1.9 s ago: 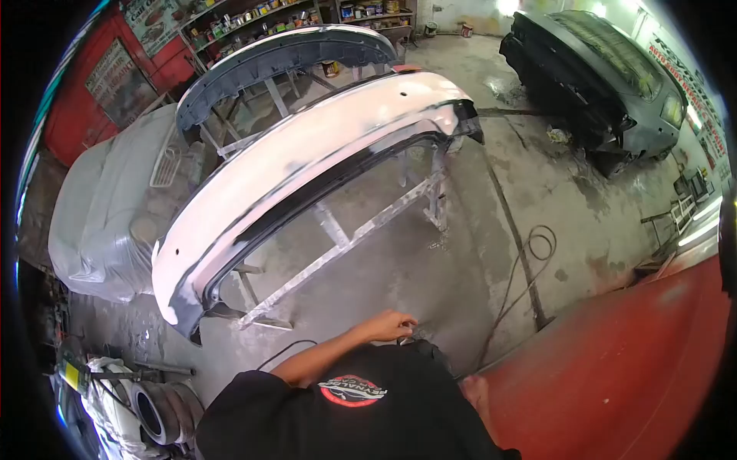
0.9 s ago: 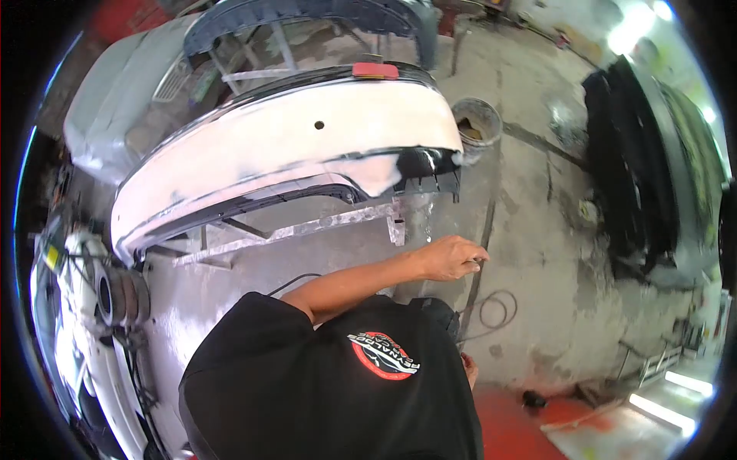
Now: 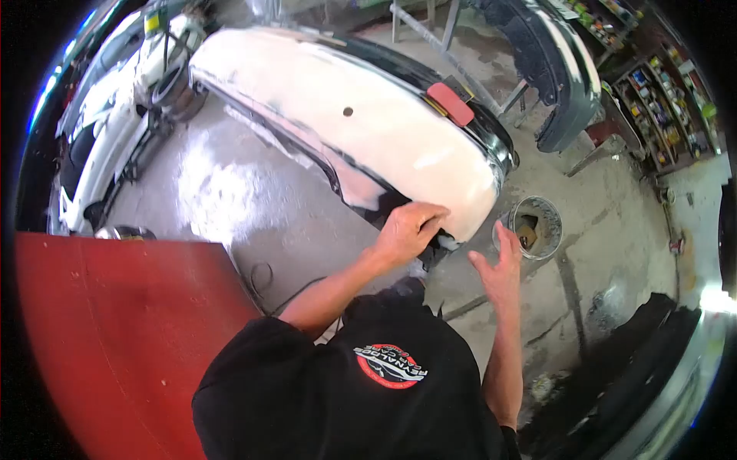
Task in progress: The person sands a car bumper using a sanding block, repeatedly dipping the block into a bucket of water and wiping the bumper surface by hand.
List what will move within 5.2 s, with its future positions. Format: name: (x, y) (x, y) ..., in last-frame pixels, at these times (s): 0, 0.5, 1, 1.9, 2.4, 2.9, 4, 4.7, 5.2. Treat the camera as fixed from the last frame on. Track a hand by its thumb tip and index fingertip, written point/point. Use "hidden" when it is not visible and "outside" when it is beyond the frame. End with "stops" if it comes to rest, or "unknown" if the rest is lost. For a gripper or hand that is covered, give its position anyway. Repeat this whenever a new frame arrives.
red sanding block with black sandpaper: (450, 103) (450, 103) (447, 98) (522, 198) (549, 218) (576, 194) (519, 190) (483, 161) (464, 143)
left hand: (442, 220)/(445, 212) (424, 187)/(426, 179) (451, 185)/(448, 177) (522, 196)/(507, 176) (435, 104)/(402, 81) (528, 197)/(509, 171) (521, 200)/(509, 184) (382, 135)/(367, 127) (382, 133)/(367, 124)
right hand: (474, 257)/(500, 226) (438, 145)/(475, 91) (451, 109)/(449, 86) (529, 212)/(522, 191) (554, 228)/(548, 211) (583, 205)/(576, 188) (526, 207)/(521, 183) (486, 176)/(481, 158) (469, 157)/(462, 139)

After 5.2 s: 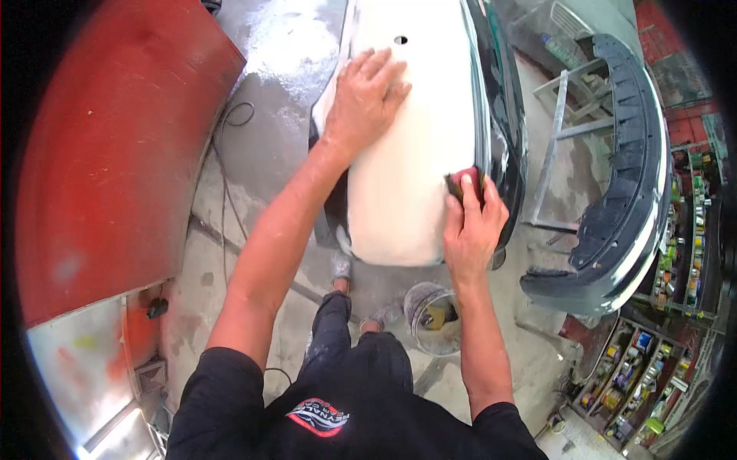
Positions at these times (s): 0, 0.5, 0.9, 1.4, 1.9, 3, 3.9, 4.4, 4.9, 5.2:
red sanding block with black sandpaper: (465, 187) (469, 145) (460, 219) (465, 185) (467, 127) (469, 109) (469, 100) (466, 156) (458, 193) (470, 116)
right hand: (451, 202)/(464, 178) (454, 164)/(468, 136) (445, 227)/(460, 201) (452, 199)/(464, 173) (458, 146)/(467, 119) (460, 135)/(466, 110) (461, 128)/(470, 101) (455, 169)/(465, 138) (451, 200)/(459, 171) (458, 141)/(470, 111)

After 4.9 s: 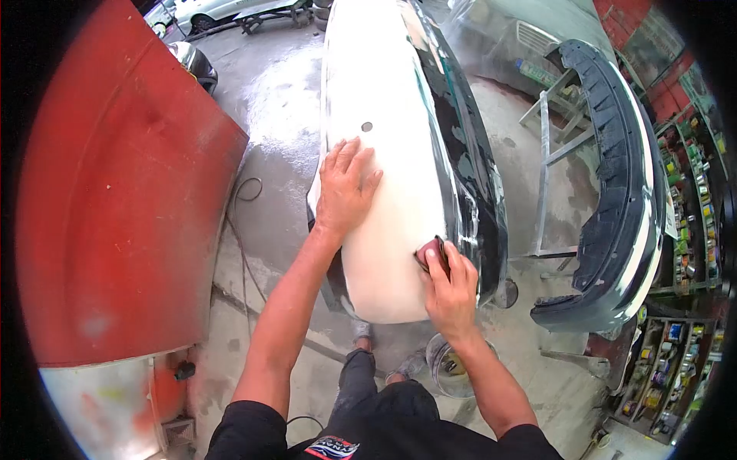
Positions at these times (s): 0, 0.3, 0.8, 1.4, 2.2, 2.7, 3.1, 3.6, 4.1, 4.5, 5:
red sanding block with black sandpaper: (433, 256) (432, 188) (453, 188) (433, 248) (430, 221) (482, 193) (513, 317) (487, 295) (443, 285) (440, 267) (436, 238)
left hand: (374, 172)/(368, 150) (376, 172)/(370, 150) (376, 171)/(369, 151) (379, 170)/(369, 149) (377, 169)/(368, 149) (391, 154)/(384, 131) (461, 214)/(452, 163) (448, 306)/(464, 263) (389, 132)/(376, 102) stops
right hand: (430, 263)/(430, 238) (426, 212)/(429, 184) (443, 208)/(445, 183) (428, 257)/(430, 232) (425, 236)/(427, 210) (474, 200)/(477, 182) (509, 319)/(513, 307) (477, 305)/(486, 285) (435, 295)/(436, 274) (433, 276)/(435, 252) (433, 249)/(432, 222)

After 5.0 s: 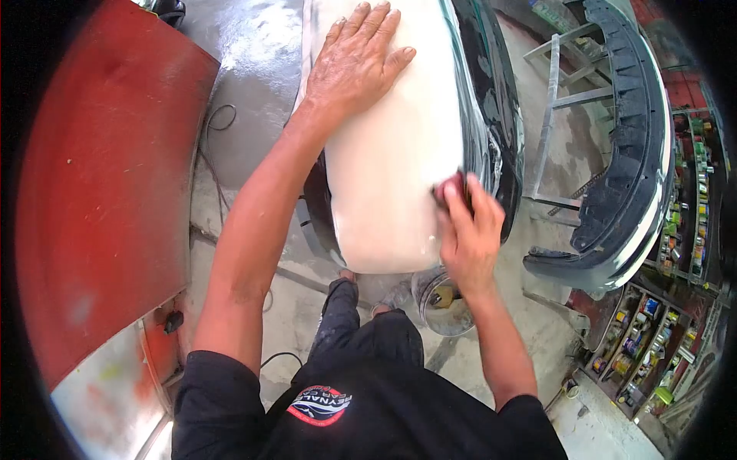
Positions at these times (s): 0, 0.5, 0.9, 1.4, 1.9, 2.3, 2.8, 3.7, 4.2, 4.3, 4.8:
red sanding block with black sandpaper: (453, 193) (451, 122) (452, 146) (449, 91) (444, 49) (449, 130) (444, 82) (528, 236) (487, 313) (485, 312) (478, 313)
left hand: (405, 53)/(386, 15) (403, 53)/(387, 15) (409, 53)/(392, 12) (402, 53)/(388, 16) (400, 52)/(388, 17) (401, 53)/(389, 16) (401, 54)/(389, 17) (463, 46)/(450, 2) (478, 266)/(486, 218) (469, 281)/(481, 241) (456, 325)/(468, 302)
right hand: (447, 204)/(450, 174) (443, 151)/(448, 119) (445, 169)/(449, 138) (444, 122)/(449, 92) (443, 71)/(445, 50) (443, 160)/(448, 130) (441, 116)/(444, 90) (524, 236)/(528, 226) (485, 316)/(487, 307) (483, 316)/(486, 306) (472, 323)/(479, 307)

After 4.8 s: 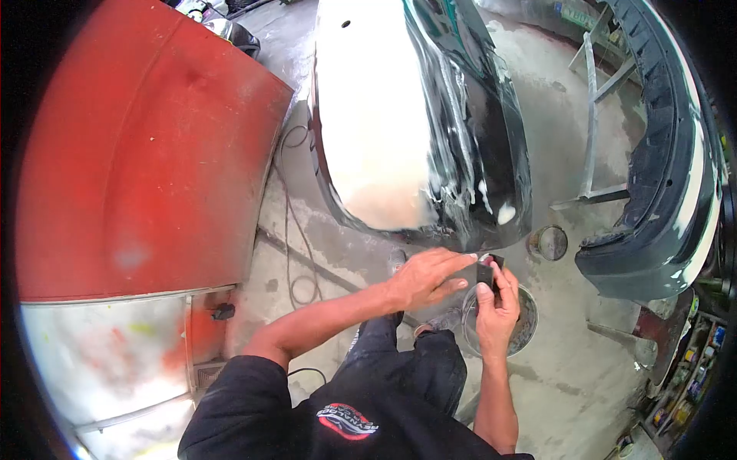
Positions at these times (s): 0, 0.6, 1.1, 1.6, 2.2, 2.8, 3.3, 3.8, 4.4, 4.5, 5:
red sanding block with black sandpaper: (488, 274) (427, 127) (406, 79) (399, 47) (391, 46) (409, 107) (396, 38) (389, 8) outside outside outside
left hand: (459, 286)/(472, 253) (363, 106)/(359, 85) (349, 26)/(345, 12) (349, 26)/(344, 11) (354, 28)/(346, 13) (357, 26)/(350, 9) (354, 26)/(347, 9) stops
right hand: (481, 286)/(490, 266) (424, 153)/(417, 120) (406, 103)/(399, 71) (397, 65)/(395, 43) (393, 72)/(386, 44) (408, 119)/(401, 90) (396, 47)/(390, 28) (393, 18)/(385, 2) outside outside outside

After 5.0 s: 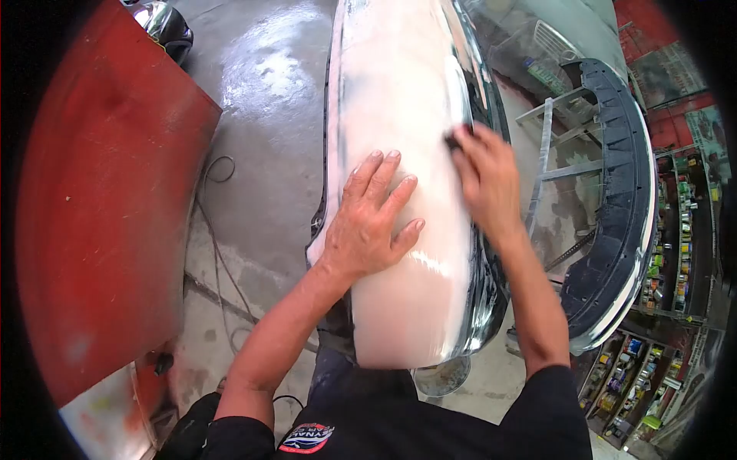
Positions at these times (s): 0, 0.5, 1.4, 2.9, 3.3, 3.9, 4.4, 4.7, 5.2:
red sanding block with black sandpaper: (459, 139) (459, 135) (456, 104) (463, 189) (449, 76) (448, 70) (451, 350) (454, 393) (477, 408)
left hand: (412, 220)/(408, 179) (415, 222)/(407, 181) (413, 223)/(410, 180) (414, 223)/(409, 182) (412, 220)/(411, 181) (411, 217)/(413, 179) (433, 208)/(433, 164) (484, 202)/(479, 149) (464, 378)/(467, 341)
right hand: (460, 153)/(459, 130) (461, 147)/(457, 122) (456, 117)/(455, 95) (465, 194)/(458, 169) (453, 100)/(450, 82) (451, 82)/(451, 72) (441, 359)/(448, 349) (446, 400)/(453, 391) (471, 415)/(477, 407)

